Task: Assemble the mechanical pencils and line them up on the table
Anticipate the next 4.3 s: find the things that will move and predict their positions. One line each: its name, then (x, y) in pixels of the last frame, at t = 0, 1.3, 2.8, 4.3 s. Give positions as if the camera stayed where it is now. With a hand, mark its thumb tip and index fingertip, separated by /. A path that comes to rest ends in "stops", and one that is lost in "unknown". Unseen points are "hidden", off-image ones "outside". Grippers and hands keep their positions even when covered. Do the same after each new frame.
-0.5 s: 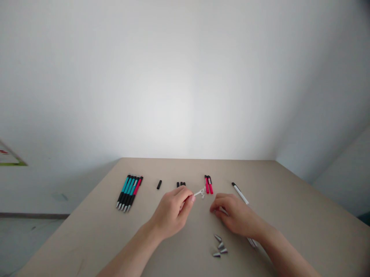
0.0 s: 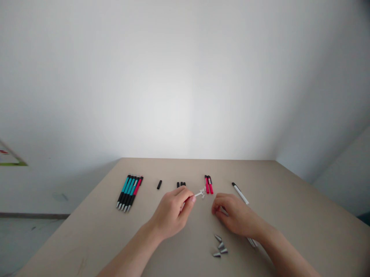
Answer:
red pen barrel: (184, 203) (186, 211) (176, 198) (186, 207)
thin white refill: (198, 194) (200, 203) (183, 193) (197, 201)
black pen front tube: hidden hidden (192, 215) (211, 199)
small metal spring: hidden (206, 203) (188, 190) hidden
left hand: (193, 198)/(193, 207) (196, 206)/(197, 216) (183, 194)/(184, 197) (195, 203)/(186, 217)
right hand: (221, 212)/(214, 216) (208, 201)/(207, 204) (207, 223)/(193, 218) (212, 200)/(208, 192)

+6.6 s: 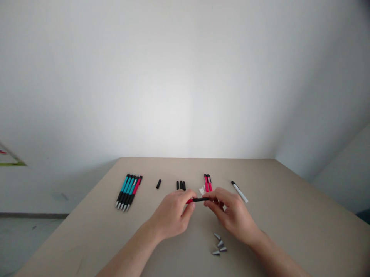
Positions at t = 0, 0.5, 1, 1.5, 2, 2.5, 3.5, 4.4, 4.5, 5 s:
red pen barrel: (189, 202) (190, 203) (190, 203) (190, 204) (190, 203) (191, 205) (192, 206) (191, 207) stops
black pen front tube: (202, 199) (201, 202) (201, 202) (202, 203) (202, 202) (200, 204) (204, 205) (204, 207) stops
left hand: (194, 204)/(197, 205) (192, 206)/(197, 207) (195, 206)/(196, 207) (194, 208)/(195, 208) (194, 207)/(195, 208) (194, 208)/(194, 208) (196, 210)/(195, 210) (195, 212)/(195, 212) (196, 212)/(195, 213) (197, 212)/(195, 222)
right hand: (207, 201)/(203, 200) (207, 200)/(211, 213) (206, 202)/(205, 206) (205, 203)/(204, 206) (206, 204)/(204, 206) (205, 204)/(206, 210) (205, 208)/(203, 210) (204, 210)/(204, 217) (204, 210)/(202, 214) (204, 210)/(209, 221)

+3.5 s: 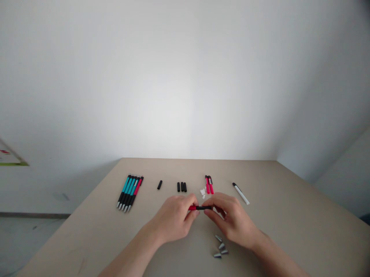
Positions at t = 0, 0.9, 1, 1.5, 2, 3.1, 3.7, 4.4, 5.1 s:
red pen barrel: (193, 209) (192, 209) (192, 209) (193, 212) hidden hidden hidden (179, 199) (188, 209)
black pen front tube: (205, 208) (205, 209) (205, 209) (204, 211) (203, 219) (207, 208) (201, 208) (179, 180) (202, 202)
left hand: (197, 212)/(196, 212) (196, 214)/(196, 214) (197, 214)/(196, 215) (198, 214)/(195, 224) (203, 214)/(203, 236) (199, 210)/(198, 219) (199, 208)/(206, 213) (182, 181)/(185, 190) (201, 204)/(199, 217)
right hand: (206, 210)/(204, 213) (205, 213)/(206, 219) (205, 213)/(203, 217) (205, 212)/(210, 223) (205, 218)/(209, 232) (208, 211)/(217, 221) (211, 201)/(211, 204) (223, 195)/(221, 200) (215, 194)/(224, 209)

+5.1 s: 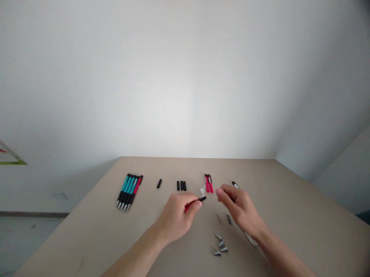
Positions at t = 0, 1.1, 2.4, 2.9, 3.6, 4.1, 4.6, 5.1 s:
red pen barrel: (188, 206) hidden (198, 220) (197, 220) (195, 218) (187, 204) (180, 192) (182, 197)
thin white refill: hidden hidden hidden hidden (204, 210) (206, 204) (199, 193) (199, 200)
black pen front tube: (202, 199) (210, 210) (209, 209) (209, 209) (213, 206) (222, 201) (223, 197) (218, 206)
left hand: (200, 201)/(199, 214) (210, 211)/(208, 224) (208, 206)/(204, 220) (206, 204)/(206, 219) (205, 205)/(203, 219) (200, 202)/(198, 216) (190, 188)/(188, 199) (195, 192)/(192, 205)
right hand: (215, 191)/(223, 206) (209, 206)/(213, 219) (208, 205)/(206, 210) (208, 204)/(206, 211) (213, 205)/(203, 208) (213, 200)/(213, 207) (213, 195)/(211, 200) (205, 202)/(204, 209)

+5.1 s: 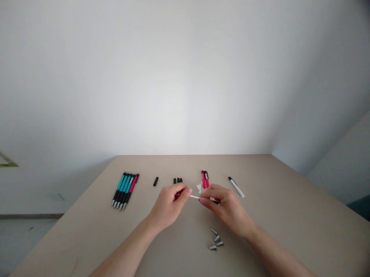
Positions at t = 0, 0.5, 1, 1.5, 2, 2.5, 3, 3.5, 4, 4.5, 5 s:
red pen barrel: (178, 194) (177, 183) (180, 188) (184, 193) (187, 195) (186, 196) (184, 193) (190, 194) stops
thin white refill: (195, 197) (190, 227) stops
black pen front tube: (213, 202) (200, 214) stops
small white plastic click piece: hidden hidden hidden hidden (200, 186) (196, 191) (193, 190) (197, 193) (197, 194) hidden hidden
left hand: (190, 189)/(188, 202) (185, 183)/(187, 181) (188, 188)/(192, 183) (192, 195)/(196, 190) (193, 197)/(198, 195) (195, 200)/(194, 198) (196, 194)/(195, 197) (198, 198)/(198, 206) (198, 201)/(193, 212) (198, 202)/(192, 213) (198, 199)/(197, 211)
right hand: (201, 199)/(200, 205) (196, 220)/(192, 218) (205, 195)/(198, 194) (208, 194)/(204, 196) (206, 188)/(200, 190) (200, 192)/(197, 198) (199, 198)/(191, 190) (201, 197)/(196, 191) (200, 195)/(196, 195) (200, 196)/(193, 196) (202, 196)/(194, 191)

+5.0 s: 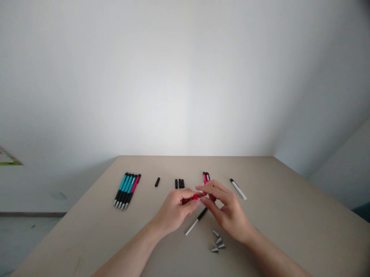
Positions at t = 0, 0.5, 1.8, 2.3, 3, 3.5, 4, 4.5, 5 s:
red pen barrel: (193, 198) (187, 190) (187, 199) (190, 203) stops
thin white refill: (192, 227) (192, 228) (199, 193) hidden hidden hidden hidden hidden hidden
black pen front tube: (202, 213) (203, 214) (208, 190) (207, 196) (202, 197) (200, 198) (202, 197) (202, 198) (199, 200)
left hand: (200, 201)/(198, 212) (196, 192)/(199, 190) (193, 199)/(197, 204) (199, 203)/(199, 211) (198, 201)/(197, 206) (198, 202)/(197, 206) (198, 201)/(198, 205) (199, 203)/(198, 204) (198, 204)/(198, 205)
right hand: (204, 197)/(196, 192) (209, 217)/(199, 219) (209, 191)/(203, 192) (204, 197)/(202, 189) (205, 195)/(203, 195) (204, 196)/(203, 201) (204, 197)/(203, 200) (204, 198)/(203, 200) (203, 199)/(203, 204)

